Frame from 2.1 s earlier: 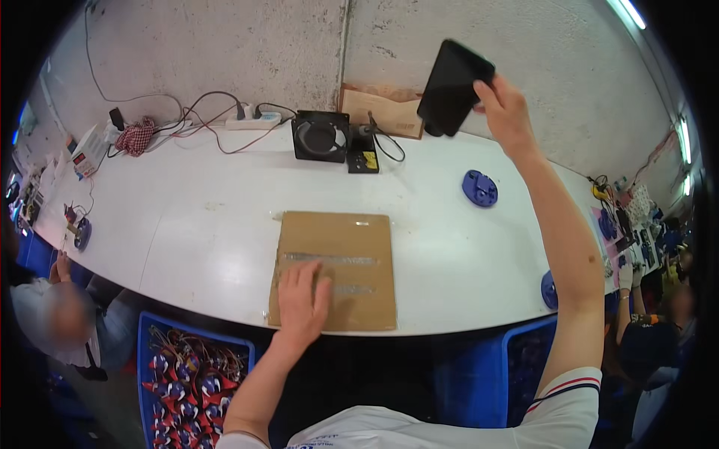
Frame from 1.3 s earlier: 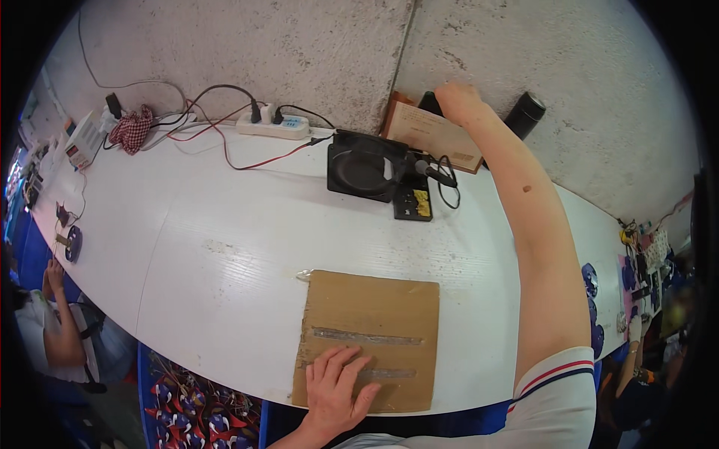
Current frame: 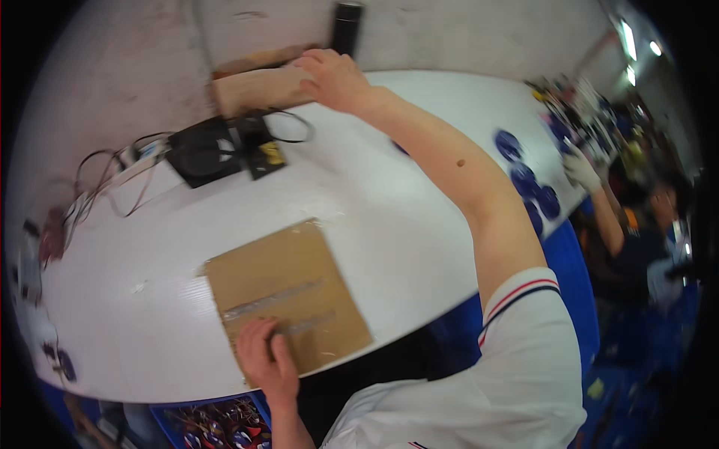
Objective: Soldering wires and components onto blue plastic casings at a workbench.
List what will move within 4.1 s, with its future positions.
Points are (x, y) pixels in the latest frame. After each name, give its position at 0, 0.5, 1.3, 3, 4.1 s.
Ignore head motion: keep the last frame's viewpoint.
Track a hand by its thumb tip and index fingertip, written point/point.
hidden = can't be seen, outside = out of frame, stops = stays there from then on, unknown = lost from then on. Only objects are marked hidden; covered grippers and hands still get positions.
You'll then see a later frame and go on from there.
round blue plastic casing: hidden (525, 123) (525, 123) (525, 123) (478, 108)
round blue plastic casing: (532, 219) (532, 222) (430, 250) (399, 249) (414, 254)
round blue plastic casing: (547, 201) (547, 201) (546, 197) (480, 228) (480, 228)
round blue plastic casing: (508, 145) (508, 145) (508, 145) (503, 132) (431, 217)
left hand: (285, 339)/(282, 327) (277, 329)/(276, 325) (267, 329)/(265, 325) (433, 271)/(392, 225) (448, 274)/(405, 222)
right hand: (309, 81)/(304, 66) (524, 230)/(547, 217) (534, 204)/(563, 195) (485, 146)/(507, 129) (467, 117)/(495, 107)

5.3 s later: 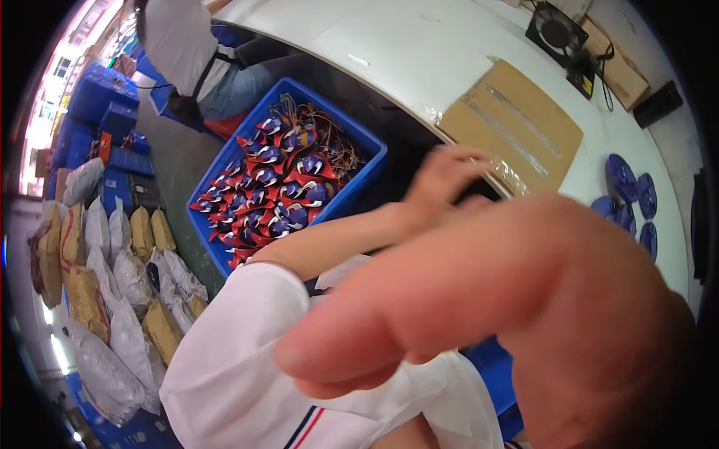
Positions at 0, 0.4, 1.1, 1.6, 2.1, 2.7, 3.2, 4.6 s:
round blue plastic casing: (621, 177) (621, 177) (621, 177) (621, 177) (621, 177) (621, 177) (618, 170) (523, 107)
left hand: (480, 197)/(490, 168) (452, 261)/(451, 259) (417, 283)/(419, 280) (418, 263)/(421, 261) (459, 238)/(459, 238) (500, 193)/(505, 188) (619, 198)/(607, 141) (518, 137)/(525, 82)
right hand: (341, 180)/(334, 210) (515, 390)/(527, 378) (583, 320)/(581, 320) (577, 326)/(577, 325) (596, 293)/(597, 291) (616, 270)/(620, 266) (641, 212)/(651, 206) (593, 56)/(596, 66)

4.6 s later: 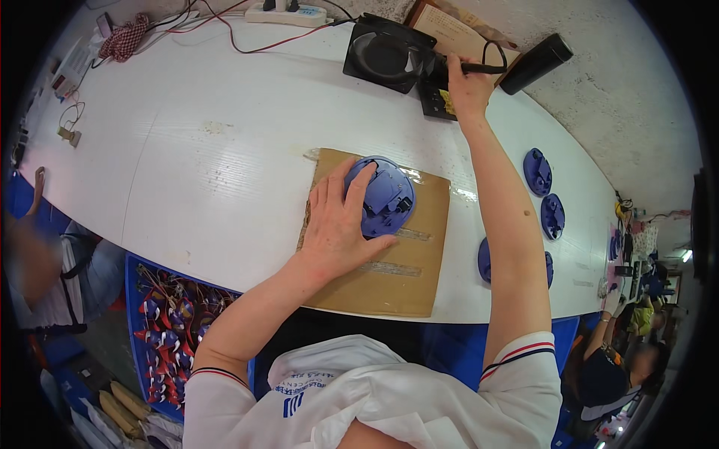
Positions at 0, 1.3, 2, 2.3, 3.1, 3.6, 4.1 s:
round blue plastic casing: (380, 196) (382, 217) (372, 214) (375, 253) (366, 249) stops
soldering iron: (463, 67) (497, 176) (481, 195) (477, 191) (485, 178) stops
red and blue toy shell with wires: hidden hidden hidden hidden (159, 298) (48, 281) (180, 158)
left hand: (386, 236)/(375, 170) (373, 257)/(379, 173) (370, 241)/(350, 167) (354, 281)/(387, 211) (168, 306)/(147, 298) (56, 302)/(57, 262) (190, 196)/(182, 121)
right hand: (452, 57)/(456, 64) (509, 175)/(498, 161) (491, 187)/(480, 177) (487, 184)/(476, 176) (492, 174)/(489, 176) (494, 178)/(487, 171) (494, 177)/(484, 168)

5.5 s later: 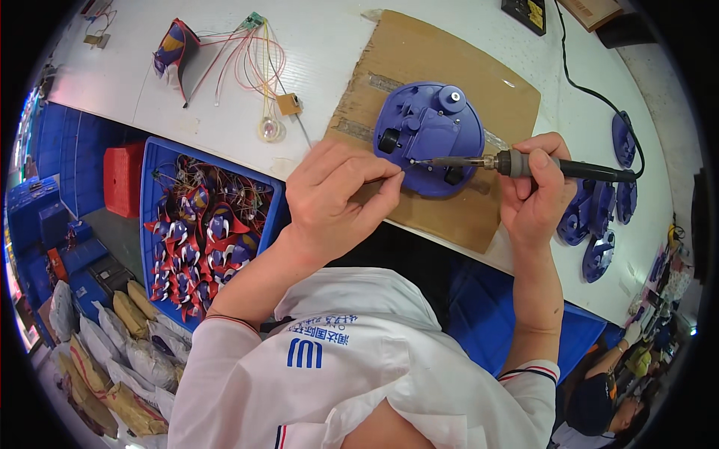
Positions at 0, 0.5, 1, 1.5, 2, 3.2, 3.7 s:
soldering iron: (515, 164) (509, 164) (510, 163) (511, 162) (512, 161) (530, 158) (534, 157)
left hand: (385, 179)/(390, 177) (381, 178)/(382, 189) unknown

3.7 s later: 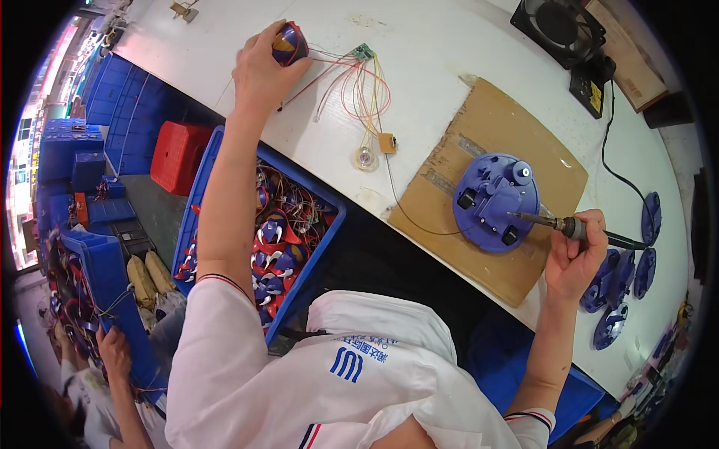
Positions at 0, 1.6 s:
red and blue toy shell with wires: (286, 44) outside
left hand: (299, 52)/(281, 22) outside/(358, 0)

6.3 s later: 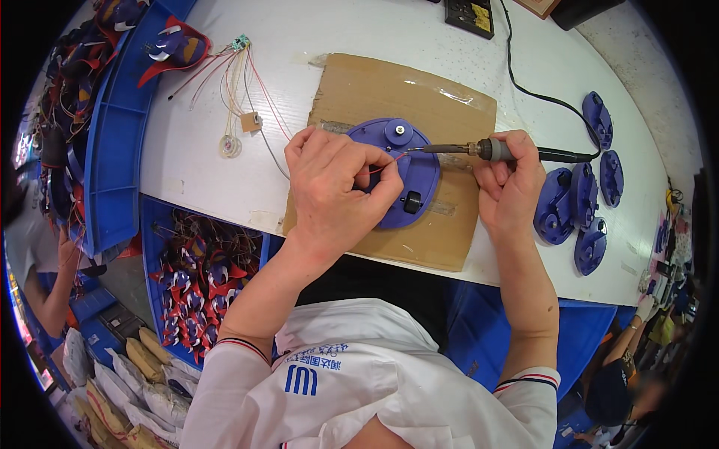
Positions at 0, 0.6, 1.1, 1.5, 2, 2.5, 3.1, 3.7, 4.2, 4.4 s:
round blue plastic casing: (390, 172) (390, 172) (390, 172) (390, 172) (390, 172) (397, 184) (317, 166) (220, 132) stops
soldering iron: (494, 149) (472, 146) (478, 144) (513, 152) (518, 144) (527, 149) (532, 149) (528, 150) stops
red and blue toy shell with wires: (176, 47) (176, 47) (176, 47) (176, 47) (176, 47) (176, 47) (176, 47) (184, 62) (234, 117) (240, 111)
left hand: (377, 164)/(380, 176) (367, 171)/(373, 174) (347, 165)/(347, 167) (391, 181)/(393, 186) (388, 179)/(387, 187) (432, 212)/(407, 130) (339, 178)/(318, 114) (224, 64)/(180, 61) (304, 135)/(220, 86) (309, 133)/(234, 83)
right hand: (514, 135)/(496, 138) (492, 136)/(489, 148) (493, 131)/(488, 147) (528, 141)/(519, 145) (532, 135)/(519, 138) (541, 142)/(535, 148) (543, 139)/(537, 147) (539, 141)/(530, 146) stops

